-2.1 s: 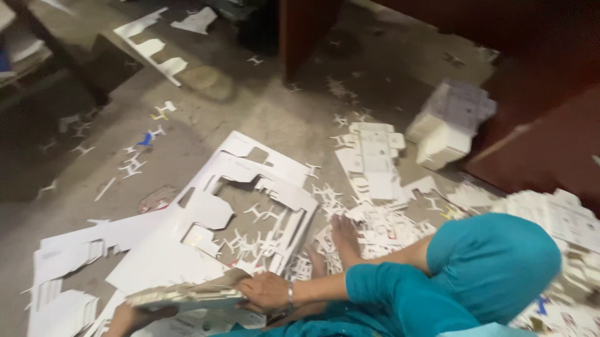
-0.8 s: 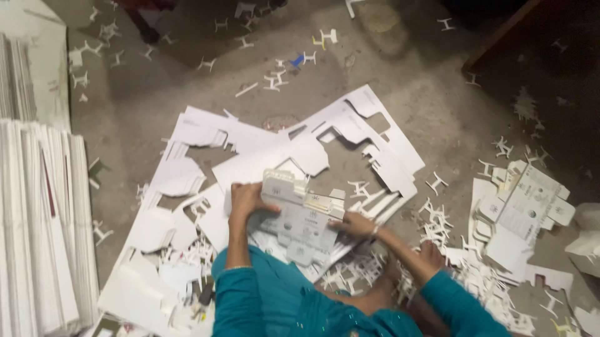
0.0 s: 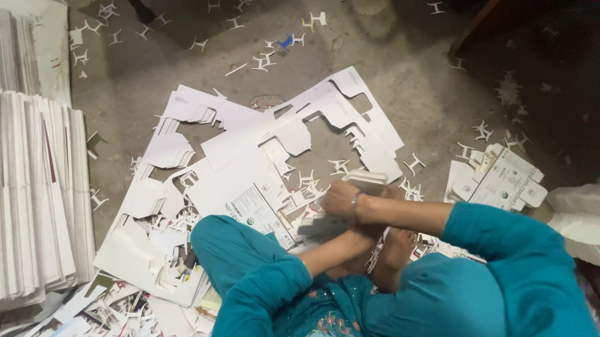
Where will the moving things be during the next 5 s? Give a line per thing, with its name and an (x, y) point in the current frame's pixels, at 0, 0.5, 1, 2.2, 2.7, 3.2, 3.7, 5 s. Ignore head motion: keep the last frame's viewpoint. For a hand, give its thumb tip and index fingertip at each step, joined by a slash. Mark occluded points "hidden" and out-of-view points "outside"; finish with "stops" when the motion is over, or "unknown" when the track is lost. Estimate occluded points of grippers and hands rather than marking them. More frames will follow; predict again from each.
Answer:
stack of printed carton blanks: (342, 213) (352, 216) (361, 214) (270, 188) (254, 197) (225, 123) (325, 130) (322, 172)
left hand: (395, 232)/(398, 209) (283, 200)/(280, 202) (283, 202)/(284, 205) (266, 193)/(256, 182) (240, 188)/(234, 187) (211, 149)/(204, 135) (330, 151)/(329, 146) (302, 174)/(302, 166)
right hand: (342, 212)/(338, 207) (350, 215)/(355, 205) (355, 200)/(365, 188) (330, 190)/(334, 153) (297, 238)/(309, 212) (317, 238)/(316, 224) (374, 142)/(381, 126) (326, 171)/(323, 152)

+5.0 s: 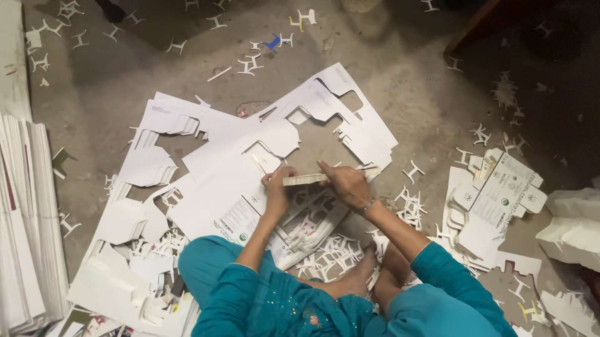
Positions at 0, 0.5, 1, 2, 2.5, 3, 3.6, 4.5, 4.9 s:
stack of printed carton blanks: (317, 183) (314, 180) (324, 195) (299, 198) (353, 152) (466, 174) (502, 204) (503, 209) (503, 209)
stack of printed carton blanks: (242, 220) (242, 220) (242, 220) (242, 220) (242, 220) (242, 220) (242, 220) (246, 215) (240, 192)
stack of white die-cut cardboard sheet frames: (272, 150) (272, 150) (272, 150) (272, 150) (272, 150) (272, 150) (277, 160) (275, 163) (270, 143)
left hand: (296, 184)/(295, 175) (306, 192)/(305, 180) (304, 194)/(302, 182) (305, 182)/(308, 194) (289, 169)/(293, 166) (366, 217)/(373, 209) (200, 163)/(184, 166) (219, 144)/(193, 145) (176, 150)/(151, 164)
right hand: (322, 181)/(319, 162) (327, 170)/(328, 173) (316, 175)/(317, 187) (380, 149)/(370, 158) (341, 192)/(341, 183) (459, 192)/(456, 187) (483, 214)/(508, 222) (381, 188)/(381, 175) (359, 211)/(357, 198)

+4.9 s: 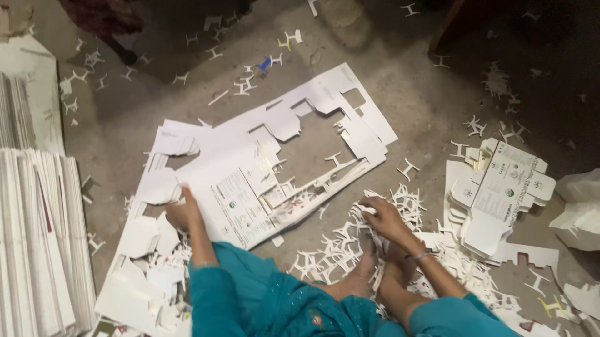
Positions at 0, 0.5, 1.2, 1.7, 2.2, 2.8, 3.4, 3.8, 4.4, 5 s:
stack of printed carton blanks: (240, 201) (246, 205) (261, 209) (261, 210) (279, 209) (287, 225) (262, 223) (243, 236) (292, 244) (300, 262)
stack of white die-cut cardboard sheet frames: (267, 154) (264, 157) (269, 159) (282, 158) (309, 160) (315, 176) (324, 179) (336, 186) (296, 188) (338, 216)
left hand: (186, 170)/(166, 184) (200, 186)/(200, 191) (223, 188)/(211, 180) (222, 179)/(214, 173) (254, 207)/(210, 192) (260, 228)/(253, 224) (215, 230)/(150, 204) (329, 199)/(292, 182) (266, 169)/(261, 174) (308, 214)/(302, 221)
right hand: (364, 214)/(362, 201) (332, 170)/(335, 162) (283, 150)/(299, 149) (278, 176)/(290, 160) (312, 192)/(320, 164) (309, 191)/(315, 172) (291, 212)/(296, 195) (290, 222)/(298, 208) (311, 215)/(316, 212) (291, 279)/(313, 264)

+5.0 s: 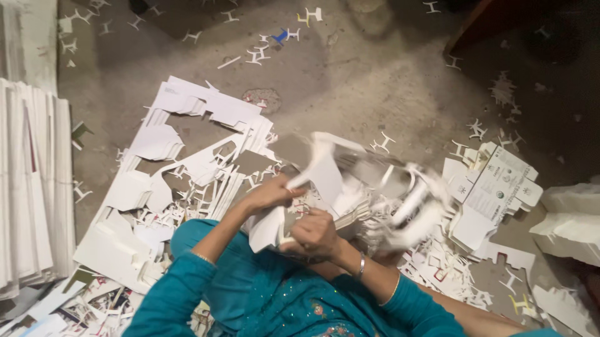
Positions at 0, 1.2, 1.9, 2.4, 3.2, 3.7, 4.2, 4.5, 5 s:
stack of printed carton blanks: (291, 236) (332, 208) (348, 216) (358, 203) (304, 214) (302, 213) (301, 209) (310, 224) (303, 222)
stack of white die-cut cardboard sheet frames: (342, 187) (331, 134) (339, 135) (319, 128) (323, 130) (319, 132) (318, 135) (320, 141) (331, 148)
left hand: (303, 192)/(295, 199) (277, 191)/(271, 196) (315, 176)/(321, 188) (237, 161)/(251, 173) (311, 213)/(283, 161) (304, 214)/(273, 191) (311, 200)/(290, 188) (306, 199)/(294, 192) (297, 189)/(287, 184)
right hand: (280, 251)/(303, 239) (381, 157)/(385, 177) (392, 153)/(372, 173) (406, 162)/(386, 171) (304, 179)/(304, 180) (314, 202)/(324, 192) (329, 195)/(327, 184) (329, 199)/(327, 201) (314, 224)/(327, 206)

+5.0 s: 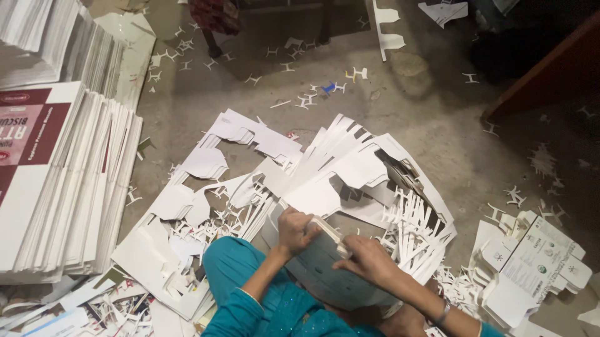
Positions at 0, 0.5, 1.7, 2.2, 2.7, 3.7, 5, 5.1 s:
stack of printed carton blanks: (323, 262) (320, 272) (338, 297) (294, 267) (305, 273) (263, 236) (316, 220) (301, 220)
stack of white die-cut cardboard sheet frames: (361, 192) (382, 216) (401, 228) (364, 231) (387, 233) (366, 236) (404, 229) (397, 230)
left hand: (323, 227)/(313, 221) (341, 234)/(341, 242) (345, 275)/(330, 256) (274, 209)/(272, 209) (289, 217)/(276, 221) (204, 190)/(217, 204) (281, 203)/(281, 190) (269, 201)/(267, 189)
right hand: (335, 266)/(350, 250) (335, 302)/(345, 291) (386, 303)/(396, 300) (402, 247)/(414, 213) (347, 300)/(354, 271) (357, 311)/(351, 275) (363, 249)/(359, 234) (357, 246)/(358, 230)

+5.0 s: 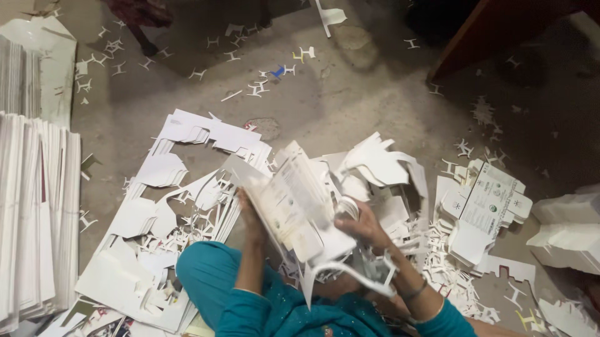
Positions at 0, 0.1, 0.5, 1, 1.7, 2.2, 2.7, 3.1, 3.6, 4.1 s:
stack of printed carton blanks: (291, 206) (276, 209) (192, 245) (128, 263) (266, 170) (337, 196) (556, 151) (498, 213) (495, 204) (495, 204)
stack of white die-cut cardboard sheet frames: (370, 197) (365, 199) (362, 195) (442, 114) (364, 154) (364, 154) (364, 154) (364, 154) (350, 143) (345, 173)
left hand: (253, 196)/(252, 183) (240, 197)/(237, 185) (226, 206)/(213, 190) (47, 334)/(67, 301) (198, 180)/(211, 167) (295, 230)/(308, 221) (273, 209)/(269, 198) (288, 191)/(293, 185) (299, 201)/(298, 193) (312, 194)/(316, 190)
right hand: (339, 224)/(334, 210) (334, 222)/(332, 207) (384, 180)/(379, 171) (524, 75)/(548, 52) (326, 221)/(314, 182) (346, 212)/(344, 190) (562, 177)/(555, 177) (489, 210)/(509, 218) (364, 141)/(378, 117) (314, 227)/(314, 219)

